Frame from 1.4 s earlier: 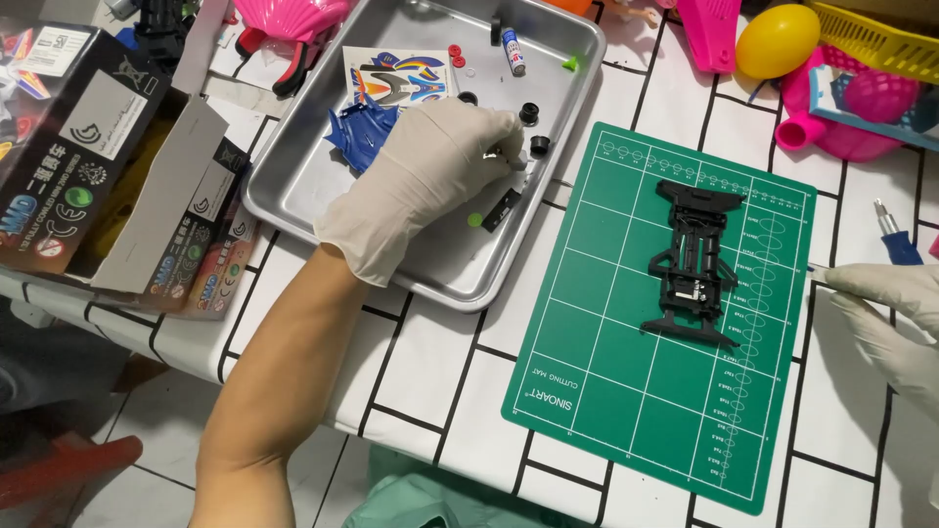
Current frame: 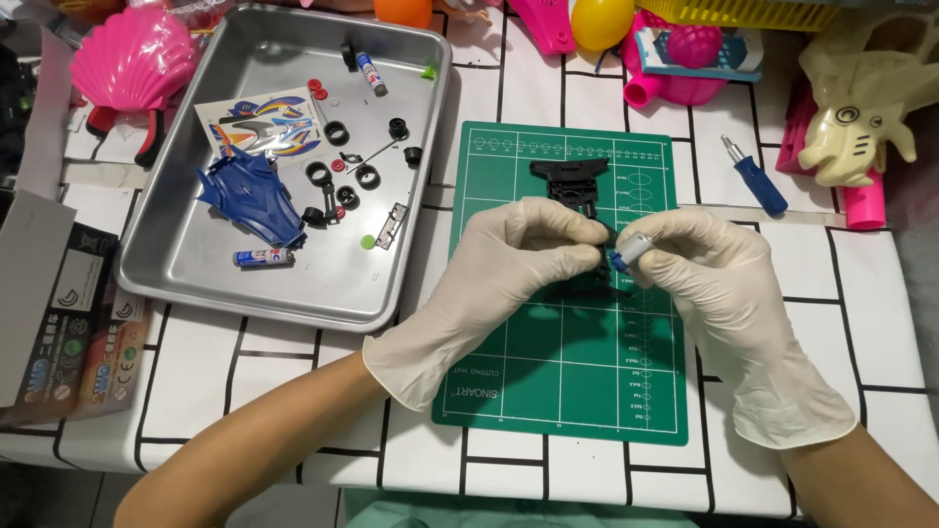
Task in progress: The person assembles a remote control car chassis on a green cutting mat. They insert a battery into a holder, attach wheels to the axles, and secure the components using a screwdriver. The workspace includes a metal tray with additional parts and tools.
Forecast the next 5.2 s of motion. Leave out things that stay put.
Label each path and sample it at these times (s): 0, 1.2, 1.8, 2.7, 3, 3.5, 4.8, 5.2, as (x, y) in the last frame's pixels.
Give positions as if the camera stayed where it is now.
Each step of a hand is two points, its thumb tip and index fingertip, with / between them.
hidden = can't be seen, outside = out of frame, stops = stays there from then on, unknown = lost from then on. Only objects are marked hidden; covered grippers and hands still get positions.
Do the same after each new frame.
small silver motor with blue end cap: (629, 251) (618, 280) (614, 279) (619, 296) (628, 333) (628, 353) (615, 348) (615, 346)
tiny white pinion gear: hidden hidden (581, 276) (584, 292) (589, 327) (587, 344) (579, 343) (579, 341)
left hand: (597, 258)/(594, 238) (588, 288)/(589, 264) (580, 289)/(574, 264) (582, 294)/(582, 276) (592, 326)/(596, 311) (594, 348)/(593, 333) (591, 347)/(578, 331) (593, 346)/(586, 328)
right hand: (638, 259)/(631, 245) (607, 311)/(610, 258) (615, 301)/(615, 256) (637, 328)/(625, 282) (642, 363)/(619, 311) (642, 379)/(616, 330) (633, 371)/(610, 326) (628, 358)/(599, 331)

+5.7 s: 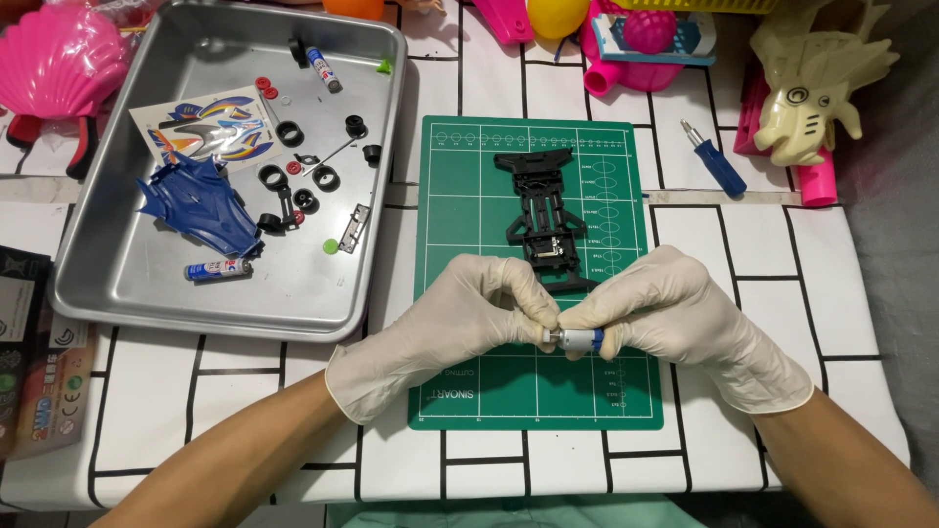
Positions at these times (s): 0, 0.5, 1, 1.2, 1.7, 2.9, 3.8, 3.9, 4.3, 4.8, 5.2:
small silver motor with blue end cap: (581, 340) (581, 342) (579, 342) (579, 342) (577, 342) (598, 336) (583, 285) (585, 287) (612, 285) stops
tiny white pinion gear: (546, 336) (547, 337) (547, 339) (547, 339) (546, 338) (581, 367) hidden hidden hidden hidden hidden
left hand: (560, 340)/(555, 321) (559, 339)/(553, 322) (560, 341)/(554, 324) (560, 340)/(555, 323) (559, 339)/(554, 322) (602, 393)/(616, 285) (604, 298)/(620, 249) (602, 303)/(618, 245) (613, 316)/(654, 247) (624, 304)/(633, 266) (618, 291)/(643, 252)
right hand: (598, 349)/(570, 326) (594, 353)/(566, 331) (593, 353)/(564, 332) (594, 352)/(565, 331) (593, 351)/(564, 329) (623, 334)/(596, 243) (595, 307)/(555, 268) (599, 302)/(555, 272) (625, 301)/(569, 282) (634, 303)/(577, 294) (631, 297)/(576, 287)

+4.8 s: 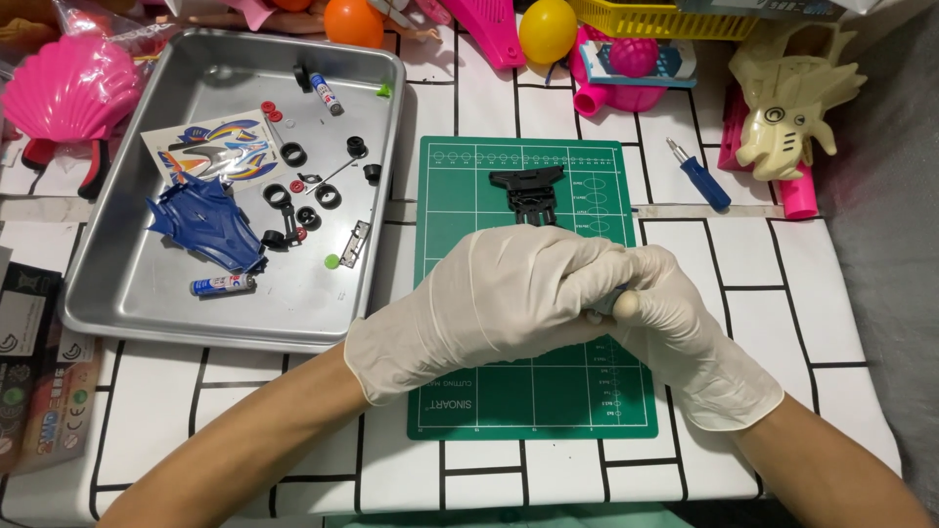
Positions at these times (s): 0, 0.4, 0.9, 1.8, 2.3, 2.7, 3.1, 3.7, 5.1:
small silver motor with blue end cap: (606, 302) (603, 299) (602, 298) (615, 264) (631, 248) (629, 255) (636, 262) (623, 252) (608, 248)
left hand: (614, 310)/(621, 275) (609, 299)/(630, 261) (610, 303)/(613, 262) (608, 287)/(645, 196) (601, 258)/(629, 232) (607, 264)/(618, 245) (622, 277)/(624, 274) (600, 260)/(591, 231) (595, 224)/(578, 254)
right hand: (623, 309)/(570, 303) (621, 304)/(569, 296) (616, 304)/(567, 299) (633, 279)/(592, 268) (647, 253)/(568, 263) (648, 266)/(587, 264) (650, 296)/(575, 229) (620, 262)/(640, 231) (611, 253)/(627, 240)

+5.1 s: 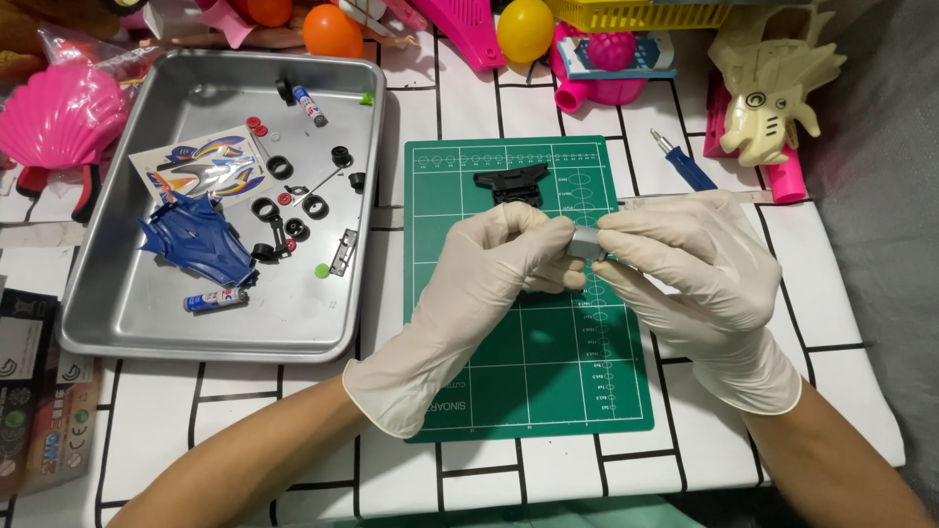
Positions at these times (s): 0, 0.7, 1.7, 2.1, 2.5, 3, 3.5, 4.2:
small silver motor with blue end cap: (587, 243) (585, 227) (570, 274) (552, 249) (533, 249) (531, 252) stops
left hand: (572, 220)/(559, 250) (571, 228)/(554, 233) (568, 239)/(571, 232) (555, 278)/(557, 228) (534, 257)/(537, 235) (526, 263)/(525, 233) (524, 304)/(518, 228) (524, 301)/(528, 237)
right hand: (590, 248)/(603, 234) (617, 223)/(609, 201) (573, 259)/(561, 252) (557, 253)/(562, 223) (536, 257)/(550, 244) (538, 257)/(535, 245) (533, 255)/(529, 248) (532, 257)/(526, 252)

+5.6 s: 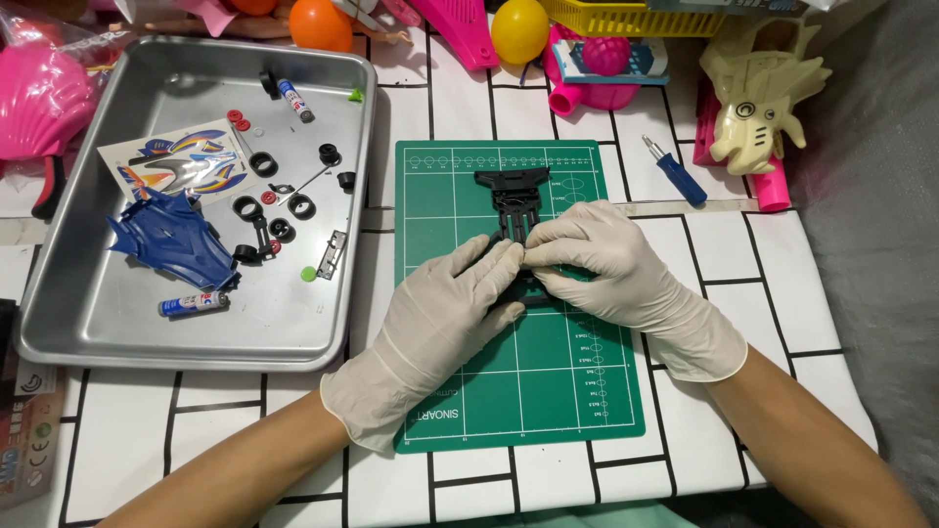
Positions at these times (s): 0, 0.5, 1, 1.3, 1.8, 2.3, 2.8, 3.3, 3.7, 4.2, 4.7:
left hand: (520, 303)/(519, 247) (521, 304)/(519, 244) (524, 303)/(522, 251) (523, 301)/(522, 252) (525, 300)/(522, 253) (526, 296)/(524, 249) (524, 293)/(515, 229) (517, 262)/(514, 253) (515, 267)/(514, 265) (514, 263)/(515, 255) (523, 263)/(523, 254)
right hand: (529, 258)/(523, 261) (530, 265)/(532, 264) (534, 259)/(533, 257) (532, 261)/(530, 260) (532, 260)/(531, 260) (545, 270)/(531, 270) (555, 246)/(540, 237) (530, 257)/(528, 249) (526, 257)/(526, 257) (530, 254)/(527, 253) (563, 235)/(557, 226)

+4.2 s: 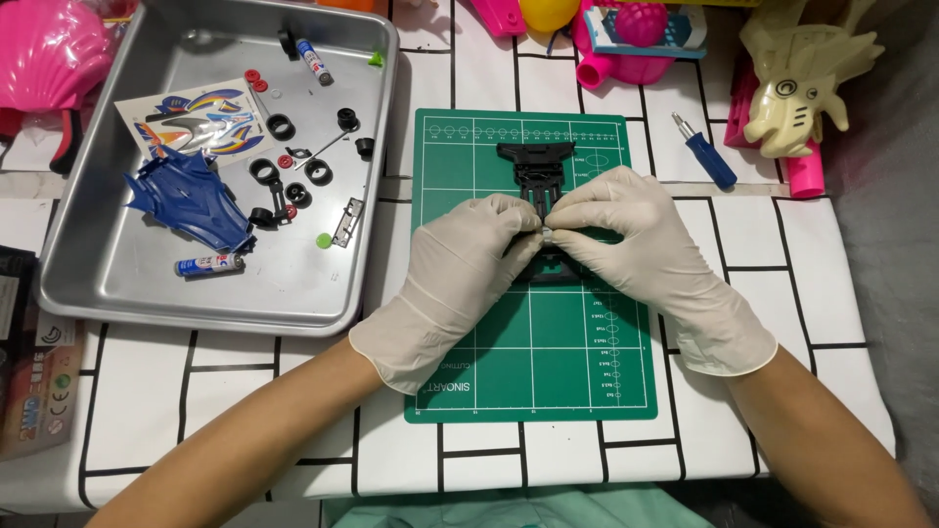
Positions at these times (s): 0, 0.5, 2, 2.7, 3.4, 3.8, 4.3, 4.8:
left hand: (534, 239)/(536, 231) (543, 240)/(543, 231) (536, 240)/(546, 225) (534, 239)/(539, 227) (530, 240)/(534, 229) (540, 233)/(546, 211) (326, 108)/(316, 24) (282, 201)/(303, 185)
right hand: (551, 231)/(549, 230) (586, 213)/(580, 204) (578, 222)/(573, 207) (580, 222)/(572, 206) (579, 223)/(575, 207) (581, 222)/(573, 203) (598, 206)/(595, 176) (607, 199)/(603, 174)

